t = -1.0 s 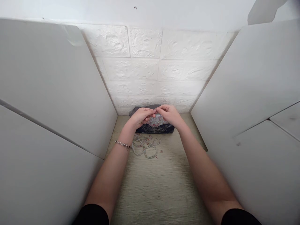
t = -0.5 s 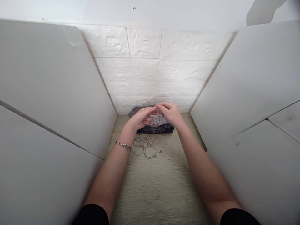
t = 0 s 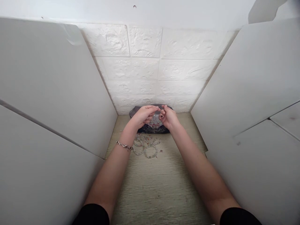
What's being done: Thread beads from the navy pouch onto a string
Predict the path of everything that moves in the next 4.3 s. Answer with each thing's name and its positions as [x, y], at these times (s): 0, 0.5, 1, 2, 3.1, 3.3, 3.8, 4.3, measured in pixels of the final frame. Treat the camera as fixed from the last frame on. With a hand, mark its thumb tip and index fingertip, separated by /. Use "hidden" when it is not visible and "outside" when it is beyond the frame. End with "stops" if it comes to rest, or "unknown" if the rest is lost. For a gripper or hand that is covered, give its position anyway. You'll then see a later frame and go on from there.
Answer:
thin clear beading string: [160, 109] [159, 110] [158, 110] [158, 110] [157, 111] [157, 110] [156, 106] [169, 103]
left hand: [159, 108]/[159, 112] [160, 110]/[157, 115] [159, 109]/[157, 114] [159, 110]/[157, 114] [158, 110]/[157, 114] [158, 109]/[155, 115] [156, 107]/[159, 109] [152, 102]/[153, 107]
right hand: [164, 106]/[163, 106] [160, 106]/[160, 104] [160, 105]/[159, 102] [159, 106]/[158, 103] [159, 107]/[158, 104] [158, 106]/[157, 103] [157, 107]/[155, 95] [196, 93]/[202, 82]

